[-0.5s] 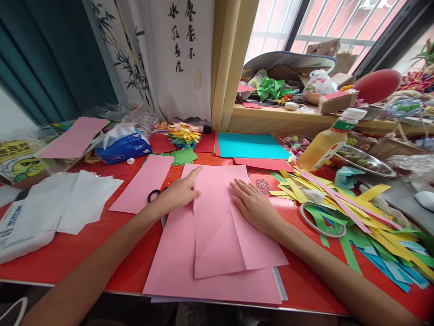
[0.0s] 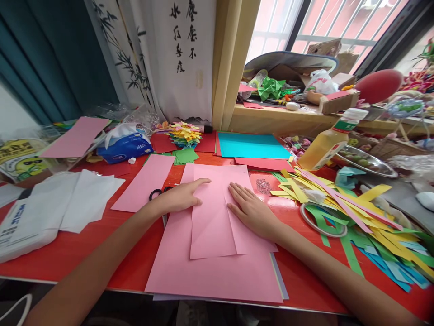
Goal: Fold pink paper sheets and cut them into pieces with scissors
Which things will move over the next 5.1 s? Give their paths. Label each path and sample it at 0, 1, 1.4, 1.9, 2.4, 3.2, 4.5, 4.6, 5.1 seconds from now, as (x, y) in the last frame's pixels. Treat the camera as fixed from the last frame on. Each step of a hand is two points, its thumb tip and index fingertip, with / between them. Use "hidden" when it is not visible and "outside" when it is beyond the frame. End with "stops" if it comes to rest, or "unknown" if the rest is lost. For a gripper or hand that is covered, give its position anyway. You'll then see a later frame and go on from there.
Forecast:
creased pink paper strip: (212, 210) (213, 216) (207, 202) (207, 201) (209, 202) (207, 202) (253, 231) (261, 237) (248, 201)
creased pink paper strip: (248, 210) (247, 211) (242, 206) (240, 200) stops
left hand: (200, 201)/(209, 180) (199, 207)/(208, 183) (200, 187)/(205, 170) (202, 203)/(209, 189) (202, 208)/(200, 205) (195, 216)/(194, 215) (215, 253)/(209, 258) (221, 255)/(212, 257) (213, 177)/(220, 174)
right hand: (229, 205)/(229, 186) (232, 202)/(229, 186) (232, 201)/(231, 181) (227, 211)/(224, 191) (228, 209)/(224, 191) (225, 229)/(224, 192) (233, 211)/(218, 204) (234, 209)/(217, 206) (253, 184)/(259, 190)

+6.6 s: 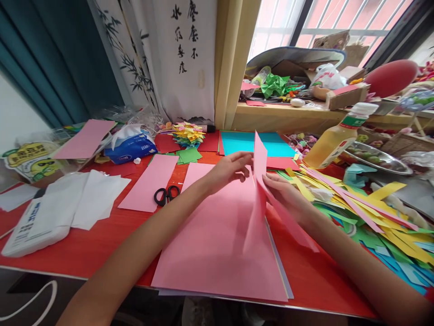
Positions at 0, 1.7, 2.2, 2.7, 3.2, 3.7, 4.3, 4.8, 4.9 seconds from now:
creased pink paper strip: (266, 186) (237, 202) (222, 205) stops
creased pink paper strip: (256, 217) (240, 247) stops
pink paper strip: (151, 182) (151, 179) (204, 158) (243, 194) (245, 199) (249, 203) (246, 197) (239, 204) (239, 206)
left hand: (255, 155)/(258, 160) (156, 169)/(146, 168) (198, 150)/(195, 152) (234, 172)/(232, 179) (233, 171)/(234, 179) (238, 175)/(240, 183) (235, 174)/(237, 181) (237, 187)/(237, 181) (235, 188)/(238, 178)
right hand: (261, 176)/(250, 178) (245, 195)/(241, 188) (253, 180)/(243, 173) (254, 183)/(244, 176) (251, 186)/(242, 181) (249, 187)/(242, 181) (253, 184)/(243, 180) (250, 188)/(241, 182) (249, 189)/(241, 184)

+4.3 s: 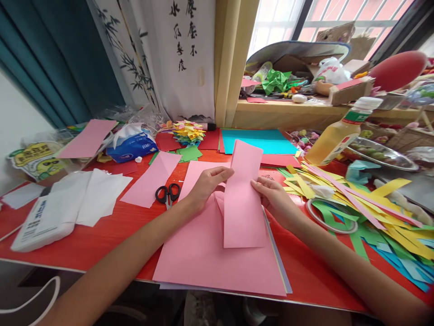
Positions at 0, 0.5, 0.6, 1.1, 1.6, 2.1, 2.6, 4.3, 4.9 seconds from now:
creased pink paper strip: (220, 201) (220, 201) (220, 201) (220, 201) (220, 201) (237, 202) (203, 203) (153, 180) (200, 161)
creased pink paper strip: (238, 242) (238, 242) (238, 242) (238, 242) (238, 242) (238, 242) (204, 212) hidden hidden
pink paper strip: (243, 194) (238, 200) (238, 202) (147, 170) (151, 180) (150, 179) (150, 179) hidden hidden
pink paper strip: (152, 179) (152, 179) (152, 179) (152, 179) hidden hidden hidden (136, 196) (200, 164)
left hand: (234, 171)/(236, 178) (237, 184)/(237, 178) (234, 185)/(237, 175) (152, 161)/(155, 158) (168, 162)/(169, 154) (214, 188)/(217, 189) (220, 175)/(225, 177) (162, 174)/(153, 172) (190, 154)/(202, 149)
right hand: (252, 181)/(242, 177) (249, 185)/(240, 179) (248, 186)/(240, 181) (246, 187)/(238, 186) (252, 182)/(248, 179) (260, 179)/(252, 180) (229, 218)/(221, 187) unknown

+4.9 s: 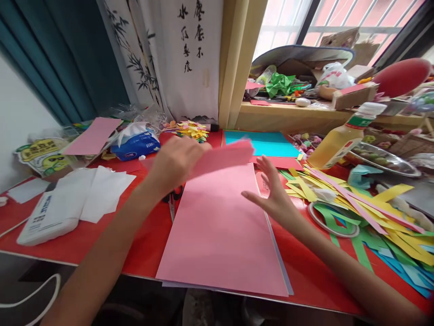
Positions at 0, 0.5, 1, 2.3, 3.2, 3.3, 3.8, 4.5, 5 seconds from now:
creased pink paper strip: (210, 160) (231, 176) (232, 177) (232, 180) (235, 177) (237, 178) (189, 133) (156, 175) (156, 175)
left hand: (196, 154)/(208, 149) (205, 160)/(205, 154) (205, 169)/(210, 160) (201, 170)/(204, 162) (202, 171)/(203, 164) (204, 172)/(206, 165) (168, 154)/(167, 153) (142, 183)/(136, 179) (207, 211)/(196, 188)
right hand: (243, 194)/(260, 158) (263, 178)/(258, 170) unknown

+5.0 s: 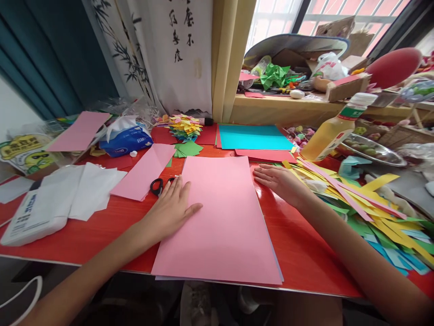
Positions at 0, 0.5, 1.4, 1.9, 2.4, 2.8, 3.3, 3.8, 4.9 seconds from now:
large pink paper sheet: (217, 214) (217, 214) (218, 210) (223, 215) (229, 210) (229, 209) (228, 207) (229, 204) (228, 201)
left hand: (200, 205)/(189, 184) (208, 288)/(223, 246) (204, 238)/(199, 248) (187, 207)/(190, 213) (209, 180)/(199, 188) (218, 177)/(214, 182) (221, 174)/(219, 175) (242, 232)/(252, 214) (242, 234)/(257, 217)
right hand: (264, 171)/(260, 166) (261, 170)/(259, 163) (253, 250)/(240, 256) (270, 267)/(251, 251) (252, 187)/(242, 187) (252, 183)/(243, 170) (242, 199)/(242, 169) (246, 198)/(240, 174) (256, 183)/(247, 178)

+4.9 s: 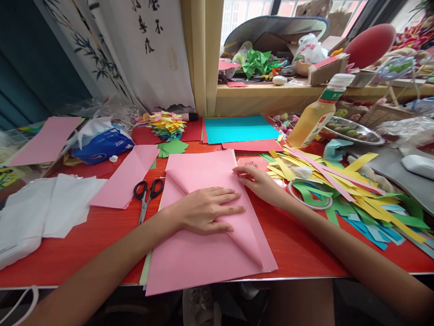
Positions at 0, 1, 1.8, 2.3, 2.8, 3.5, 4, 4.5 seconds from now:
large pink paper sheet: (214, 199) (214, 199) (211, 189) (213, 183) stops
left hand: (231, 231)/(245, 211) (231, 230)/(242, 201) (231, 220)/(241, 197) stops
right hand: (242, 177)/(233, 172) (251, 170)/(240, 164) (251, 172)/(242, 161) (252, 176)/(242, 164) (251, 181)/(238, 167) stops

